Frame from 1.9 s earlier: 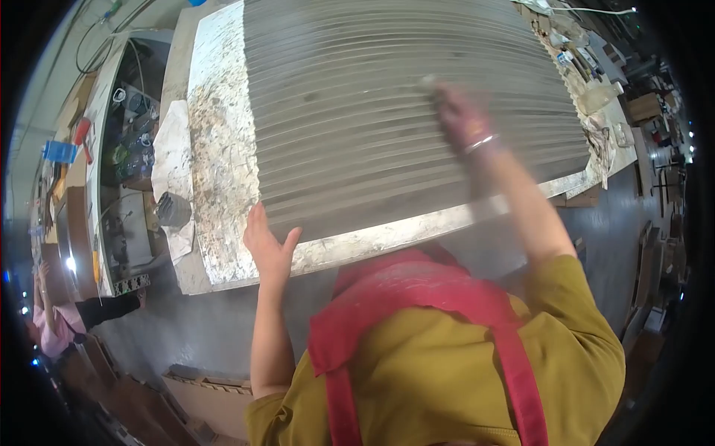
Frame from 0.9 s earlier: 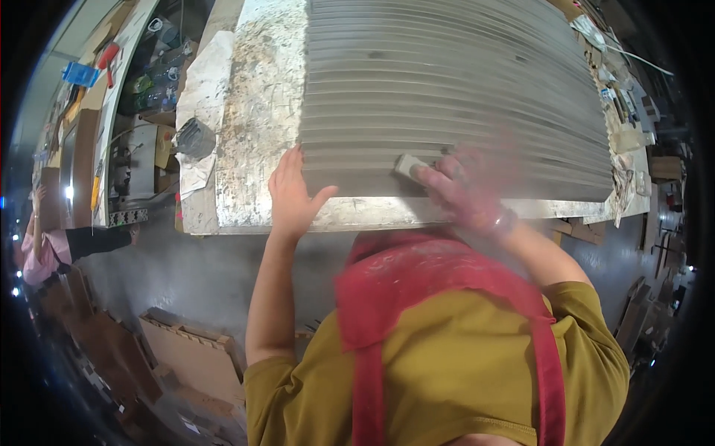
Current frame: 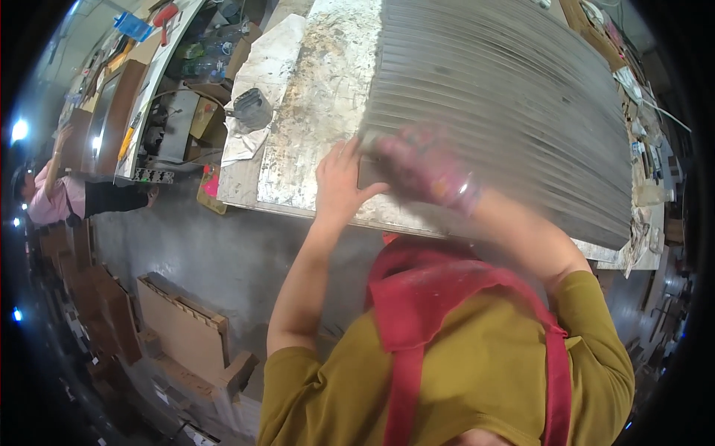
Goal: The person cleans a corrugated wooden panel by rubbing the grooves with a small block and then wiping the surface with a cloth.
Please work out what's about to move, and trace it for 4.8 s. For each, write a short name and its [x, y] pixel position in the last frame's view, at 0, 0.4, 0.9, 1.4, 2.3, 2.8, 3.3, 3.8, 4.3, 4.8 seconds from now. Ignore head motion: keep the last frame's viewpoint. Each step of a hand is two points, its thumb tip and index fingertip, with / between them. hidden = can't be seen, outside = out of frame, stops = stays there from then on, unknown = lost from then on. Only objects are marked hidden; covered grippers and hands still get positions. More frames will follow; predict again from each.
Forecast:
small gray sanding block: [371, 143] [419, 97] [361, 120] [439, 92] [363, 87] [415, 68] [493, 74] [398, 98] [450, 123] [419, 40]
left hand: [383, 187]/[357, 145] [385, 187]/[358, 146] [383, 188]/[359, 144] [376, 189]/[349, 145] [384, 192]/[357, 150] [320, 149]/[318, 128] [351, 42]/[339, 29] [358, 41]/[344, 28] [361, 40]/[347, 26] [354, 44]/[348, 27]
right hand: [398, 162]/[382, 145] [431, 125]/[424, 105] [382, 126]/[379, 112] [449, 115]/[439, 98] [373, 92]/[374, 78] [424, 89]/[417, 78] [497, 99]/[494, 78] [420, 116]/[409, 107] [469, 149]/[458, 131] [430, 57]/[421, 46]

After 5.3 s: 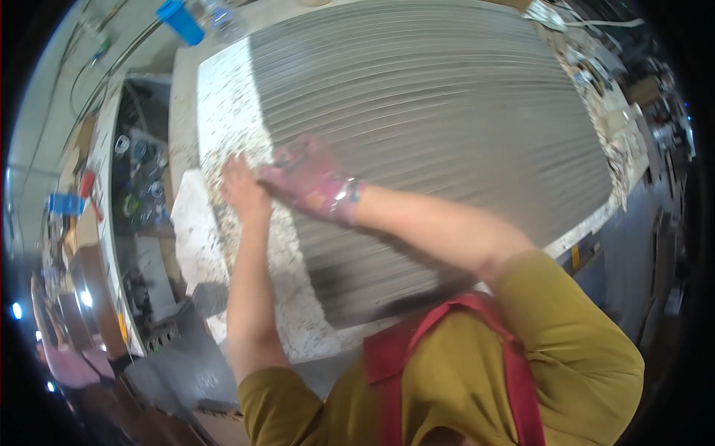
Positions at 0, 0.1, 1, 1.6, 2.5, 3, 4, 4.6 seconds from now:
small gray sanding block: [260, 174] [280, 153] [463, 93] [260, 152] [413, 93] [303, 120] [276, 93] [252, 107]
left hand: [255, 178]/[241, 155] [245, 179]/[233, 162] [260, 136]/[243, 121] [260, 136]/[243, 121] [250, 144]/[238, 129] [258, 139]/[245, 125] stops
right hand: [278, 182]/[269, 176] [295, 171]/[291, 152] [473, 113]/[465, 93] [282, 159]/[274, 151] [414, 100]/[409, 92] [336, 129]/[310, 119] [296, 102]/[279, 97] [281, 102]/[266, 99]

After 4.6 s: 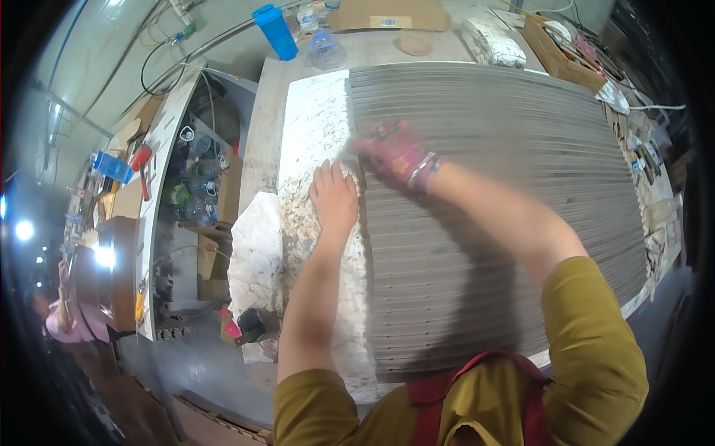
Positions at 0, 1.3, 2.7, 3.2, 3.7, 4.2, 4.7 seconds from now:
small gray sanding block: [351, 148] [361, 114] [405, 151] [535, 136] [439, 133] [463, 155] [524, 151]
left hand: [349, 178]/[336, 161] [343, 181]/[331, 165] [345, 180]/[333, 162] [340, 182]/[334, 160] [349, 196]/[335, 178] [343, 202]/[323, 183] [343, 203]/[326, 186]
right hand: [381, 152]/[366, 144] [364, 122]/[366, 111] [421, 165]/[410, 153] [540, 152]/[540, 140] [453, 144]/[447, 132] [472, 169]/[460, 154] [532, 174]/[523, 152]

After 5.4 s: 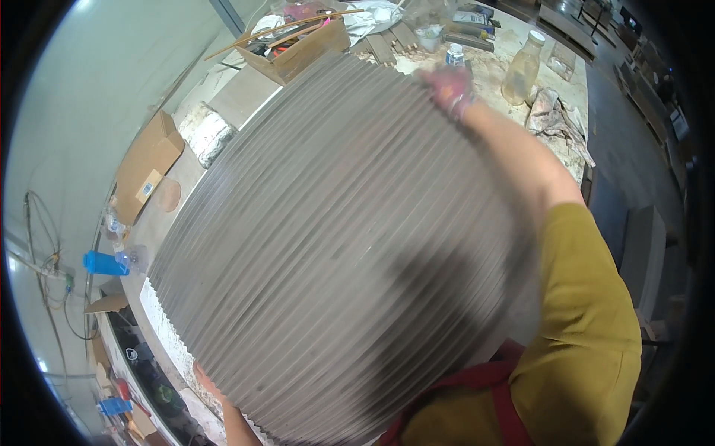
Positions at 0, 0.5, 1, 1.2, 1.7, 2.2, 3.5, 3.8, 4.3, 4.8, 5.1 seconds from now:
small gray sanding block: [421, 77] [421, 67] [375, 92] [407, 66] [401, 58] [283, 140] [387, 58] [250, 133] [320, 52] [335, 48] [198, 204]
left hand: [208, 367]/[202, 360] [212, 390]/[202, 367] [220, 388]/[210, 371] [216, 391]/[204, 365] [218, 394]/[206, 374] [205, 383]/[211, 377] [209, 384]/[211, 375] [209, 388]/[213, 379] [210, 391]/[212, 381] [212, 385]/[214, 379] [215, 387]/[216, 382]
right hand: [426, 86]/[424, 79] [428, 76]/[422, 63] [395, 103]/[378, 90] [413, 71]/[408, 66] [401, 62]/[401, 61] [299, 146]/[281, 141] [381, 55]/[372, 48] [271, 131]/[266, 127] [332, 53]/[329, 50] [329, 55]/[329, 55] [202, 198]/[207, 190]

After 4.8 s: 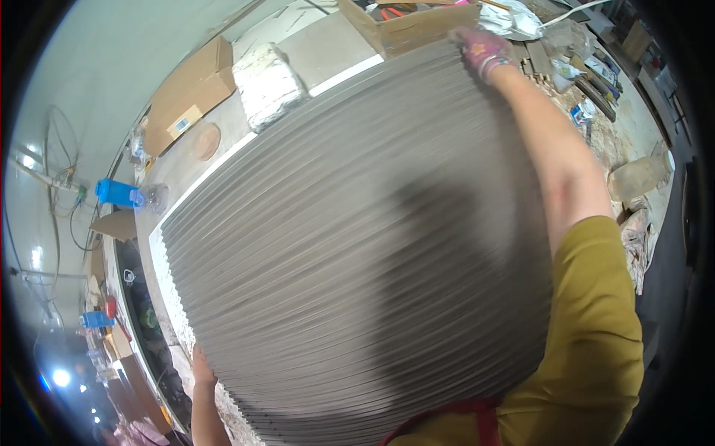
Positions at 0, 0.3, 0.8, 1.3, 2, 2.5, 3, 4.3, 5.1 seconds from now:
small gray sanding block: [456, 35] [230, 182] [437, 38] [477, 35] [362, 104] [252, 197] [169, 280] [408, 116] [172, 246]
left hand: [202, 349]/[204, 342] [203, 352]/[205, 343] [209, 352]/[201, 331] [207, 358]/[201, 345] [212, 362]/[202, 334] [216, 345]/[208, 322] [204, 309]/[188, 298] [204, 311]/[189, 298] [203, 315]/[187, 304]
right hand: [446, 41]/[445, 39] [237, 178]/[246, 162] [431, 45]/[429, 44] [480, 43]/[482, 35] [257, 228]/[252, 214] [271, 208]/[255, 185] [176, 282]/[173, 274] [413, 127]/[407, 107] [180, 252]/[179, 244]

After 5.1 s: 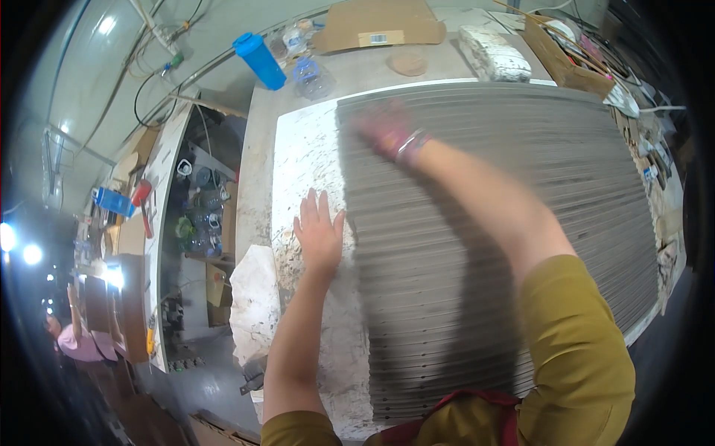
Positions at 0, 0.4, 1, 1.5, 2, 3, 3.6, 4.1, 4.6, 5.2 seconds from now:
small gray sanding block: [355, 120] [359, 92] [366, 86] [483, 77] [522, 82] [548, 83] [400, 109] [339, 137] [367, 115] [509, 100]
left hand: [339, 215]/[322, 194] [343, 214]/[325, 195] [339, 215]/[322, 197] [340, 214]/[328, 194] [332, 215]/[320, 196] [322, 219]/[312, 201] stops
right hand: [367, 129]/[363, 123] [367, 99]/[365, 95] [369, 94]/[372, 90] [483, 84]/[480, 82] [526, 91]/[522, 88] [550, 92]/[549, 88] [413, 119]/[407, 116] [345, 146]/[344, 131] [377, 121]/[372, 117] [520, 113]/[512, 106]

